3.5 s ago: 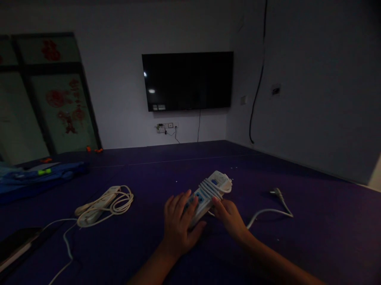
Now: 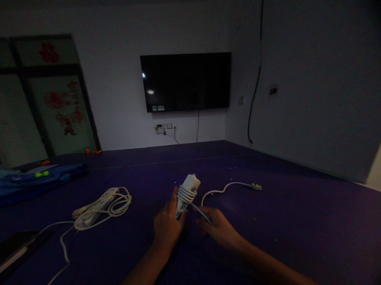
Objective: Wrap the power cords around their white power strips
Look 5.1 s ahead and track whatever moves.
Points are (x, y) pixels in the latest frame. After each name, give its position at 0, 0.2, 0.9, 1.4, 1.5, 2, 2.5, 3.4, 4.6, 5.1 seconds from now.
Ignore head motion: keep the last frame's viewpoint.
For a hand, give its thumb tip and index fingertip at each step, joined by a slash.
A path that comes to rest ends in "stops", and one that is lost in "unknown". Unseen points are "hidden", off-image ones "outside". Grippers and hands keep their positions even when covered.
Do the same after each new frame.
white power strip with blue sockets and cord: (184, 201) (184, 202) (190, 200) (194, 200) (195, 200) (201, 199) (198, 203) (189, 198) (197, 197) (197, 199)
left hand: (182, 210)/(174, 188) (181, 211)/(175, 189) (183, 212)/(184, 191) (183, 211)/(192, 194) (186, 211)/(194, 194) (201, 224)/(194, 196) (185, 204)/(195, 209) (188, 208)/(192, 210) (197, 217)/(192, 206) (193, 215)/(189, 203)
right hand: (198, 223)/(190, 218) (196, 226)/(188, 221) (192, 224)/(189, 221) (194, 211)/(198, 226) (197, 207)/(201, 223) (203, 197)/(209, 218) (206, 195)/(210, 215) (208, 194)/(202, 211) (201, 203)/(204, 216) (201, 201)/(203, 214)

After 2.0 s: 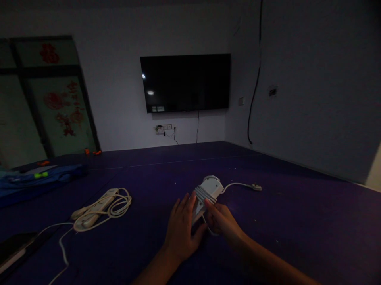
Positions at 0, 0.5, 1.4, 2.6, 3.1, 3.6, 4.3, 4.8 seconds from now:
white power strip with blue sockets and cord: (202, 200) (200, 205) (190, 199) (199, 198) (198, 200) (196, 198) (195, 198) (202, 200)
left hand: (203, 225)/(196, 197) (186, 205)/(196, 210) (189, 209)/(194, 211) (199, 218)/(194, 207) (195, 217)/(190, 204) (184, 214)/(185, 199) (181, 217)/(184, 198) (183, 215)/(191, 199)
right hand: (205, 198)/(211, 219) (208, 196)/(212, 216) (210, 195)/(204, 212) (203, 204)/(206, 218) (203, 202)/(205, 216) (203, 202)/(208, 219) (196, 220)/(196, 218) (203, 203)/(211, 226)

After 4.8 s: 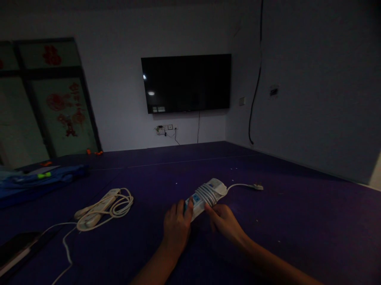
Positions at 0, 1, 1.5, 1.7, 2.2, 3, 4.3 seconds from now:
white power strip with blue sockets and cord: (202, 200) (200, 201) (199, 199) (197, 198) (194, 197) (193, 198) (200, 202)
left hand: (184, 215)/(191, 200) (191, 209)/(196, 213) (192, 208)/(193, 212) (192, 207)/(188, 207) (192, 209)/(185, 208) (187, 211)/(182, 203) (184, 215)/(192, 204)
right hand: (203, 204)/(212, 226) (205, 203)/(209, 223) (207, 203)/(208, 221) (205, 201)/(206, 218) (204, 201)/(206, 218) (205, 201)/(204, 218) (206, 196)/(210, 224)

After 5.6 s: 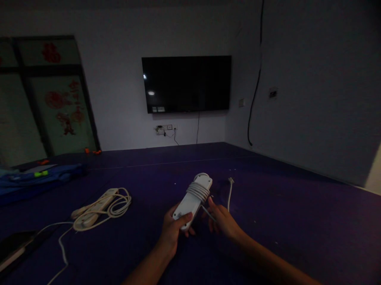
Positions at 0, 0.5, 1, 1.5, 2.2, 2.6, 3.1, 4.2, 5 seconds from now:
left hand: (193, 213)/(189, 207) (195, 213)/(183, 199) (195, 215)/(183, 199) (195, 216)/(184, 199) (193, 219)/(190, 199) (181, 211)/(181, 193) (176, 212)/(187, 197) (189, 217)/(200, 207) (183, 219)/(195, 209)
right hand: (209, 198)/(203, 220) (208, 198)/(207, 220) (208, 200)/(205, 221) (207, 202)/(205, 222) (208, 200)/(207, 222) (208, 199)/(209, 223) (206, 200)/(210, 220) (206, 197)/(216, 215) (207, 197)/(214, 216)

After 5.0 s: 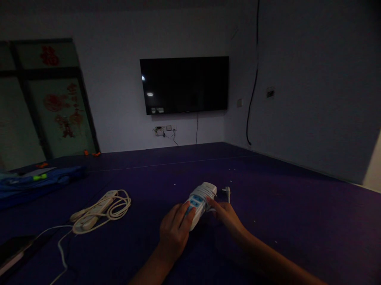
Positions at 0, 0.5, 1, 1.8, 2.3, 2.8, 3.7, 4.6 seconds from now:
white power strip with blue sockets and cord: (198, 204) (200, 205) (200, 206) (192, 204) (194, 200) (192, 199) (193, 199) (205, 222)
left hand: (183, 220)/(195, 210) (189, 225)/(200, 214) (204, 227)/(190, 199) (198, 213)/(194, 204) (195, 216)/(188, 198) (190, 214)/(184, 196) (181, 214)/(187, 195) (187, 234)/(202, 212)
right hand: (207, 197)/(215, 216) (207, 196)/(211, 216) (207, 197)/(213, 213) (209, 198)/(207, 215) (206, 199)/(207, 222) (206, 202)/(211, 224) (203, 217)/(208, 220) (208, 238)/(210, 220)

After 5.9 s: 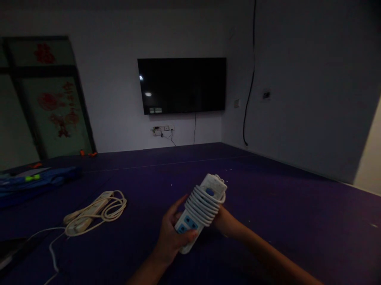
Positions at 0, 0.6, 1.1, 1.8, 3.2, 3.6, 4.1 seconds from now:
white power strip with blue sockets and cord: (200, 211) (179, 200) (176, 200) (184, 205) (245, 177) (241, 181) (240, 182)
left hand: (197, 234)/(187, 197) (183, 211)/(173, 199) (180, 207)/(169, 198) (190, 214)/(177, 203) (192, 222)/(181, 198) (191, 224)/(185, 202) (193, 229)/(194, 214)
right hand: (199, 214)/(191, 204) (200, 219)/(188, 215) (196, 218)/(194, 209) (194, 215)/(189, 211) (245, 184)/(248, 178) (245, 189)/(245, 182) (245, 189)/(245, 181)

